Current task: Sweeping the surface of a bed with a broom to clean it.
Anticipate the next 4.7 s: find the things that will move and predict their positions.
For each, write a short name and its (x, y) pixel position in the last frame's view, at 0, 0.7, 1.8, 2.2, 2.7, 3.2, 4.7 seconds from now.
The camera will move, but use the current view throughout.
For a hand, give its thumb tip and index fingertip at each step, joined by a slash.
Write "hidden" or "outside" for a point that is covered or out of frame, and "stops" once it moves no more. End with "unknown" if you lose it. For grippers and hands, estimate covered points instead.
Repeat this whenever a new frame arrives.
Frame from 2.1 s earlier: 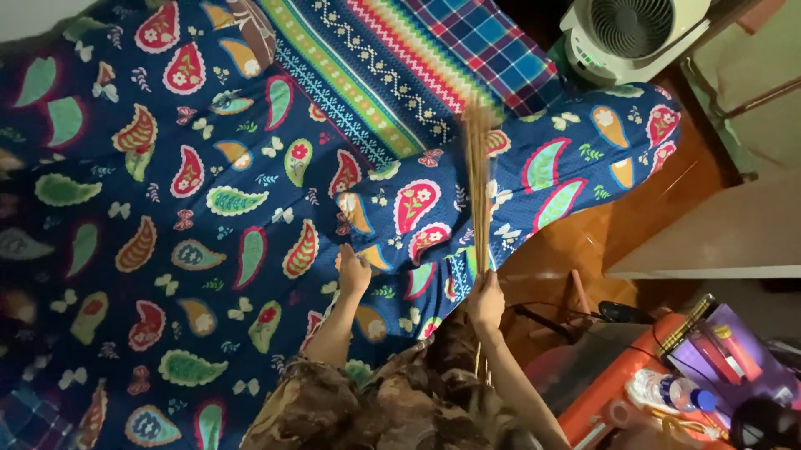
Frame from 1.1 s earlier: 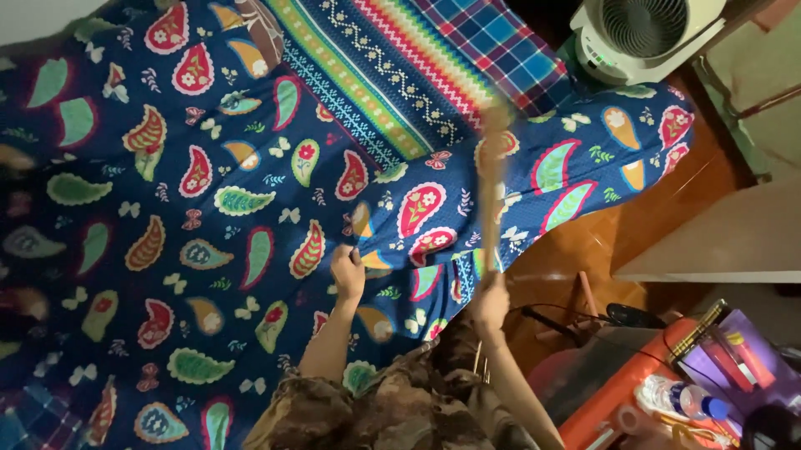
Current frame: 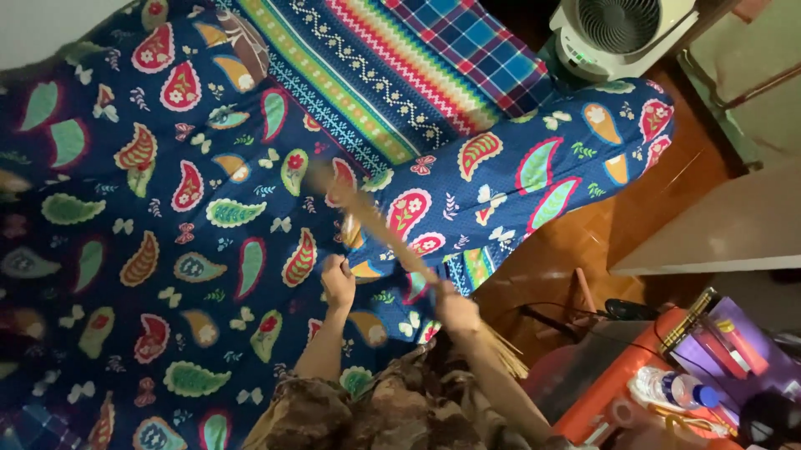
straw stick broom: (411, 260) (388, 266) (570, 229) (472, 239) (615, 220) (591, 208) (618, 235)
left hand: (344, 254)/(343, 261) (345, 256)/(343, 261) (447, 240)/(442, 209) (465, 222)/(465, 191) (494, 212)/(498, 181) (499, 221)/(502, 187) (470, 227)/(474, 203)
right hand: (442, 295)/(444, 291) (417, 296)/(417, 291) (560, 263)/(558, 268) (489, 273)/(493, 269) (596, 240)/(602, 244) (598, 256)/(607, 237) (618, 250)/(617, 254)

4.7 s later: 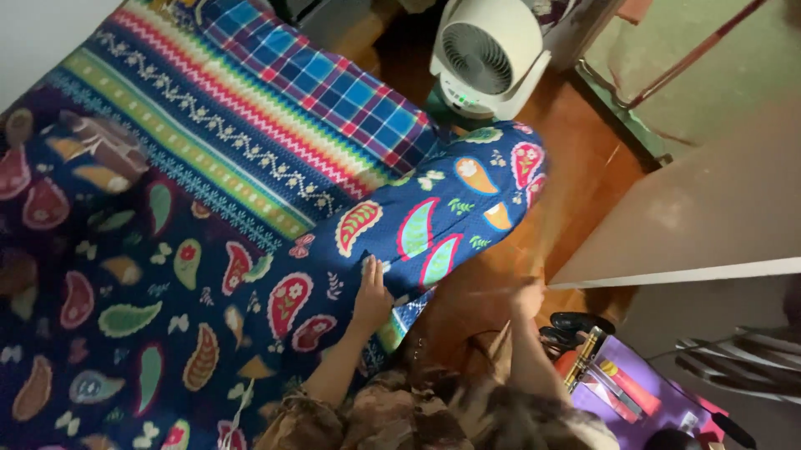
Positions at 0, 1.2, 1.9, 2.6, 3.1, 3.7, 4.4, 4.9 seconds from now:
straw stick broom: (537, 262) (351, 304) (426, 300) (437, 304) (340, 318) (384, 292) (475, 256) (495, 238)
left hand: (382, 287)/(380, 263) (299, 351)/(282, 324) (295, 358)/(278, 327) (295, 355)/(282, 327) (313, 348)/(301, 317) (329, 331)/(319, 302) (360, 305)/(351, 274) (387, 282)/(386, 251)
right hand: (539, 279)/(541, 282) (365, 350)/(371, 340) (417, 336)/(424, 338) (429, 336)/(433, 341) (369, 351)/(377, 345) (399, 333)/(402, 329) (468, 290)/(477, 294) (508, 281)/(512, 262)

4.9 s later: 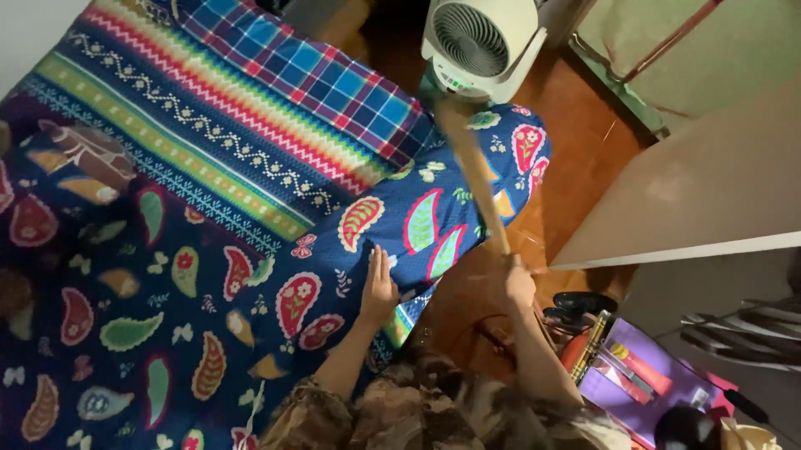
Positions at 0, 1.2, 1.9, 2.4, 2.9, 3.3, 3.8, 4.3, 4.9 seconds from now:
straw stick broom: (494, 228) (454, 237) (455, 242) (495, 254) (321, 335) (441, 286) (364, 314) (368, 304) (477, 280)
left hand: (389, 280)/(385, 249) (399, 276)/(401, 246) (390, 291)/(383, 258) (349, 325)/(340, 298) (316, 351)/(296, 328) (310, 356)/(293, 332) (306, 350)/(291, 325) (320, 346)/(306, 322) (340, 338)/(328, 313)
right hand: (510, 270)/(512, 250) (471, 273)/(481, 269) (464, 274)/(473, 273) (484, 281)/(491, 285) (353, 359)/(358, 352) (436, 321)/(443, 325) (390, 353)/(393, 339) (390, 350)/(395, 333) (469, 321)/(473, 315)

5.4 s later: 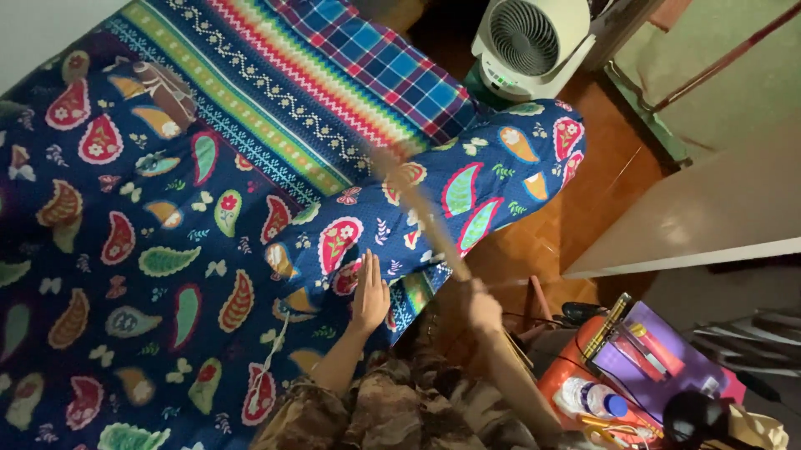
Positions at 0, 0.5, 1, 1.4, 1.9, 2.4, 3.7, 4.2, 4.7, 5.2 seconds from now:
straw stick broom: (451, 255) (429, 247) (542, 216) (470, 230) (530, 210) (558, 231) (505, 237) (470, 236) (427, 263) (331, 296)
left hand: (382, 279)/(375, 252) (403, 264)/(398, 237) (416, 255)/(414, 228) (425, 244)/(427, 220) (438, 248)/(443, 223) (437, 249)/(443, 224) (425, 275)/(427, 248) (393, 285)/(390, 255) (351, 308)/(338, 279) (328, 323)/(312, 293)
right hand: (472, 294)/(473, 285) (447, 280)/(456, 277) (535, 237)/(539, 239) (500, 263)/(495, 244) (521, 245)/(527, 241) (552, 247)/(553, 253) (514, 274)/(516, 266) (468, 264)/(473, 271) (434, 296)/(443, 298) (359, 321)/(363, 316)

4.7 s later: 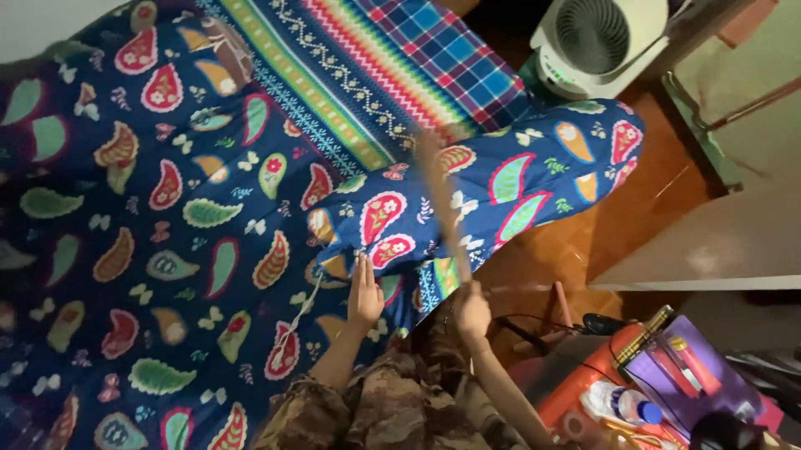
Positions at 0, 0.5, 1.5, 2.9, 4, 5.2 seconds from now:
straw stick broom: (457, 252) (360, 271) (422, 259) (388, 253) (526, 274) (436, 254)
left hand: (377, 286)/(368, 255) (355, 297)/(344, 265) (361, 294)/(353, 260) (358, 299)/(359, 297) (383, 299)/(381, 265) (424, 268)/(423, 232)
right hand: (460, 286)/(469, 289) (384, 300)/(388, 295) (435, 294)/(439, 294) (405, 278)/(412, 273) (513, 304)/(515, 312) (456, 285)/(458, 276)

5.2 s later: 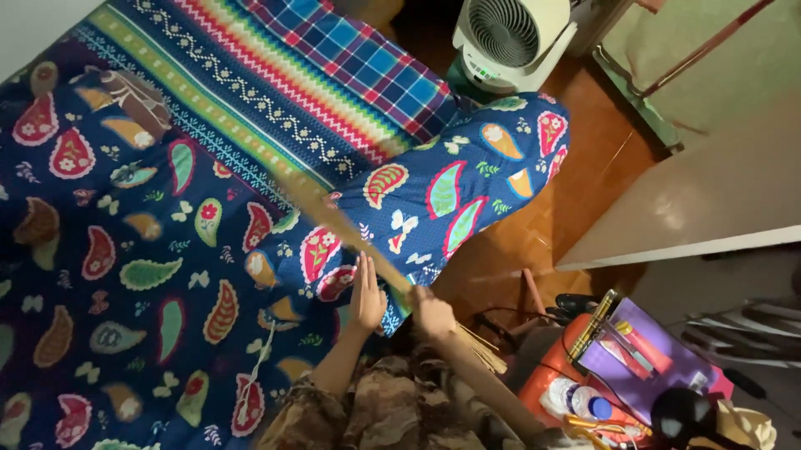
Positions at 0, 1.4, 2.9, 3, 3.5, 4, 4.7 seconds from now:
straw stick broom: (390, 274) (542, 209) (490, 221) (481, 229) (501, 230) (413, 260) (335, 295)
left hand: (379, 291)/(370, 256) (418, 247)/(422, 216) (426, 248)/(431, 217) (431, 249)/(435, 218) (400, 268)/(400, 234) (365, 290)/(360, 257) (331, 319)/(319, 287)
right hand: (415, 302)/(417, 292) (537, 232)/(536, 238) (494, 251)/(497, 256) (485, 259)/(491, 262) (497, 257)/(499, 265) (432, 295)/(439, 293) (358, 318)/(364, 312)

